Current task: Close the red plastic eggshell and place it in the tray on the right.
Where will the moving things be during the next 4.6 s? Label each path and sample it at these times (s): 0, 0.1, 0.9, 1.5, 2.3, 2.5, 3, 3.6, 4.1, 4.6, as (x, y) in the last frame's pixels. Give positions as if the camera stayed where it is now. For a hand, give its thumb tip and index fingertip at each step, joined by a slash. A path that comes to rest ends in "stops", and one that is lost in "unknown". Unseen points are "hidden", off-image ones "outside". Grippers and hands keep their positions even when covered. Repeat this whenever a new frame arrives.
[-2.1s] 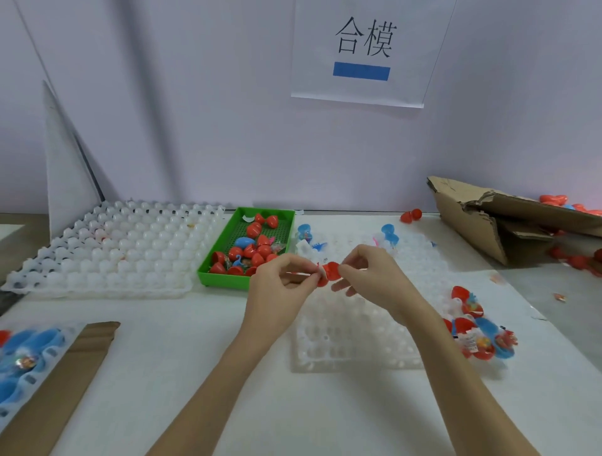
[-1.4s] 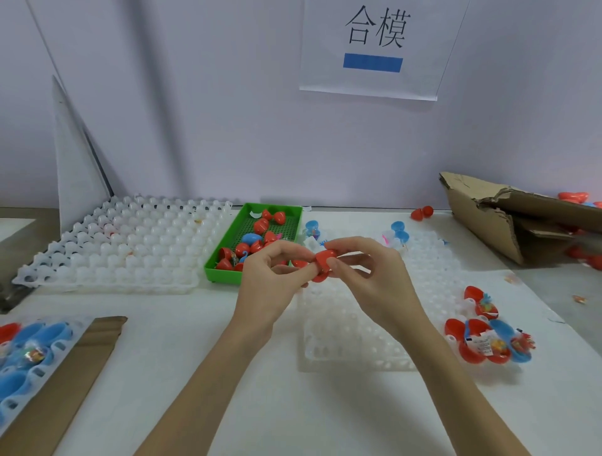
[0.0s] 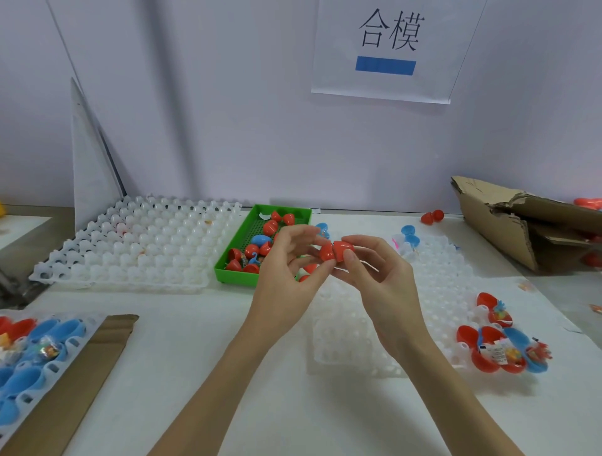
red plastic eggshell: (336, 252) (336, 250) (329, 251) (337, 256) (339, 258) (331, 266) hidden hidden hidden hidden
red plastic eggshell: (494, 309) (494, 309) (494, 309) (494, 309) (494, 309) (494, 309) (494, 309) (496, 309) (456, 276) (345, 278)
left hand: (333, 261)/(321, 234) (336, 261)/(326, 237) (332, 255)/(323, 238) (344, 259)/(334, 250) (337, 255)/(352, 270) (338, 256)/(328, 286) (272, 228)/(310, 266) (288, 230)/(316, 270) (354, 283)/(354, 276) (339, 274)/(339, 266)
right hand: (345, 250)/(343, 242) (346, 249)/(344, 240) (328, 270)/(328, 235) (334, 268)/(335, 249) (332, 268)/(329, 248) (325, 273)/(328, 244) (432, 209)/(429, 210) (492, 294)/(475, 288) (453, 260)/(449, 252) (360, 261)/(347, 268)

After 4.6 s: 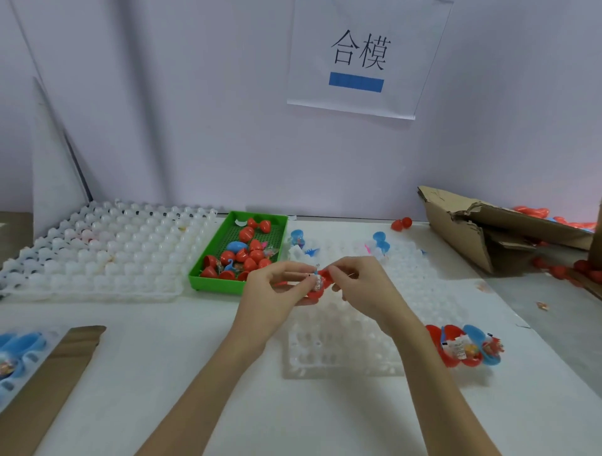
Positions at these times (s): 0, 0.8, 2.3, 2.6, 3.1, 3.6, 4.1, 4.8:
red plastic eggshell: (319, 283) (307, 270) (305, 263) (310, 269) (313, 272) (310, 270) (311, 267) (317, 266)
left hand: (313, 280)/(313, 272) (300, 266)/(307, 262) (295, 274)/(297, 247) (294, 281)/(299, 258) (297, 285)/(302, 260) (297, 285)/(299, 262) (302, 279)/(303, 255) (305, 284)/(313, 250)
right hand: (333, 267)/(321, 273) (317, 267)/(312, 255) (297, 272)/(299, 255) (301, 277)/(300, 260) (303, 274)/(304, 265) (303, 272)/(299, 274) (302, 271)/(297, 270) (308, 270)/(306, 267)

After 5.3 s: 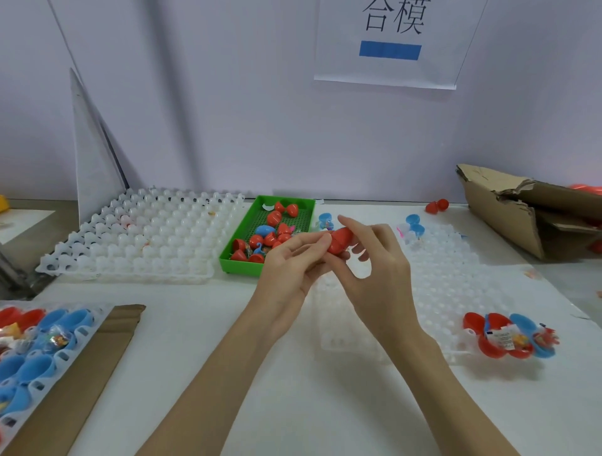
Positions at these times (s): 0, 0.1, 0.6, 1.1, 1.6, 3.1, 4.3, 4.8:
red plastic eggshell: (483, 335) (483, 335) (483, 335) (483, 335) (483, 335) (483, 335) (400, 276) (351, 264)
left hand: (329, 236)/(335, 234) (328, 236)/(337, 231) (327, 239)/(337, 237) (330, 237)/(337, 238) (327, 236)/(335, 235) (285, 217)/(309, 243) (382, 289)/(362, 252) (352, 265)/(346, 252)
right hand: (330, 253)/(342, 219) (331, 249)/(344, 211) (324, 255)/(330, 221) (328, 253)/(329, 233) (323, 255)/(329, 224) (428, 190)/(422, 194) (408, 264)/(407, 268) (364, 251)/(367, 259)

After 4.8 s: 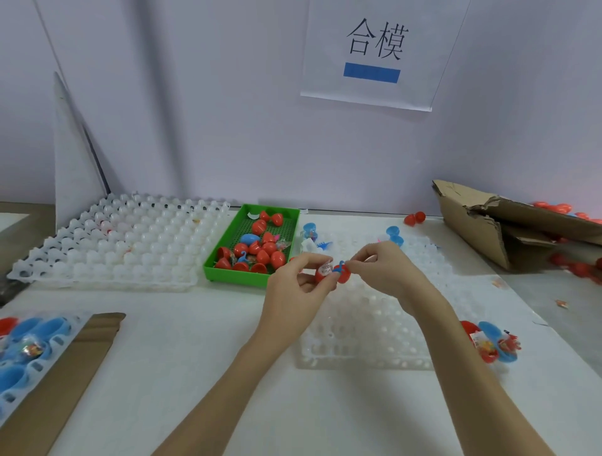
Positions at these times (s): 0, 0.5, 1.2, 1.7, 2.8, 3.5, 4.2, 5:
red plastic eggshell: (333, 273) (325, 267) (330, 263) (321, 260) (322, 253) (319, 253) (322, 246) (329, 252)
left hand: (334, 274)/(328, 262) (320, 261)/(327, 250) (318, 265)/(325, 254) (316, 254)/(311, 252) (311, 258)/(315, 243) (308, 257)/(314, 235) (319, 250)/(313, 233) (330, 253)/(326, 240)
right hand: (345, 260)/(349, 268) (331, 252)/(329, 254) (326, 260)/(334, 245) (330, 264)/(320, 246) (328, 262)/(327, 243) (325, 258)/(326, 242) (333, 246)/(327, 228) (326, 259)/(331, 240)

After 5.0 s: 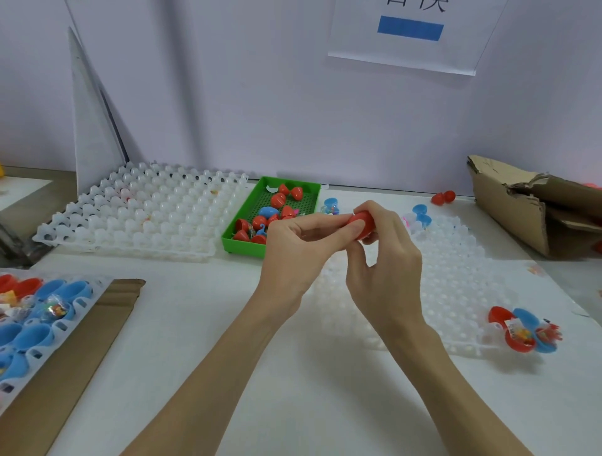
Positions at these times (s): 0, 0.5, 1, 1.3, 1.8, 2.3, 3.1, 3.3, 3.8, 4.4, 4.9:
red plastic eggshell: (361, 225) (355, 229) (355, 233) (351, 229) (346, 229) (352, 223) (353, 232) (356, 230) (350, 232) (343, 236) (523, 147)
left hand: (358, 227)/(354, 214) (361, 238)/(350, 224) (360, 237)/(348, 227) (341, 220)/(348, 229) (351, 227)/(346, 231) (332, 204)/(360, 232) (345, 226)/(340, 240) (346, 223)/(360, 239) (342, 228)/(364, 236) (339, 226)/(344, 242) (299, 201)/(321, 233)
right hand: (352, 234)/(358, 214) (338, 236)/(353, 208) (342, 237)/(348, 224) (338, 237)/(350, 212) (340, 239)/(348, 218) (337, 230)/(352, 207) (342, 237)/(347, 218) (343, 236)/(351, 217) (333, 243)/(337, 229) (329, 247)/(337, 225) (510, 131)/(482, 140)

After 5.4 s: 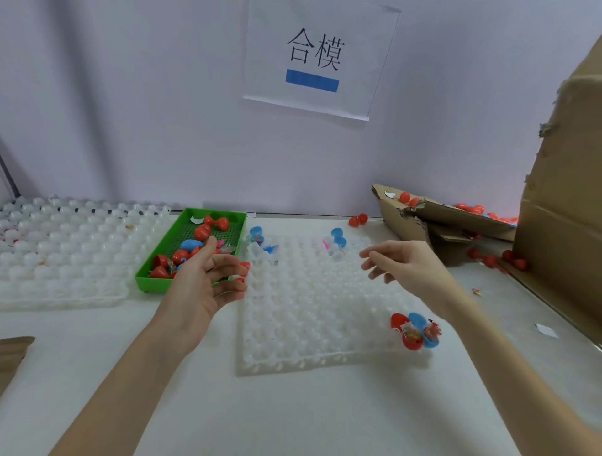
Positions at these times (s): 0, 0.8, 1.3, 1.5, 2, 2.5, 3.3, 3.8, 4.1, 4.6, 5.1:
red plastic eggshell: (407, 331) (399, 311) (287, 285) (278, 273) (272, 273) (266, 270) (275, 262) (272, 259) (282, 268) (275, 267) (279, 262)
left hand: (218, 233)/(239, 261) (239, 246)/(249, 269) (296, 298)/(283, 279) (277, 286)/(271, 271) (273, 282)/(277, 266) (260, 267)/(259, 253) (269, 271)/(270, 246) (270, 270)/(270, 246) (278, 272)/(280, 261) (279, 277)/(272, 266) (276, 266)/(277, 259)
right hand: (370, 255)/(361, 256) (387, 295)/(385, 296) (301, 278)/(302, 282) (300, 260)/(297, 269) (279, 271)/(275, 263) (272, 271)/(272, 262) (287, 258)/(283, 251) (276, 276)/(277, 244) (276, 276)/(279, 257) (271, 278)/(272, 252) (271, 271)/(281, 246)

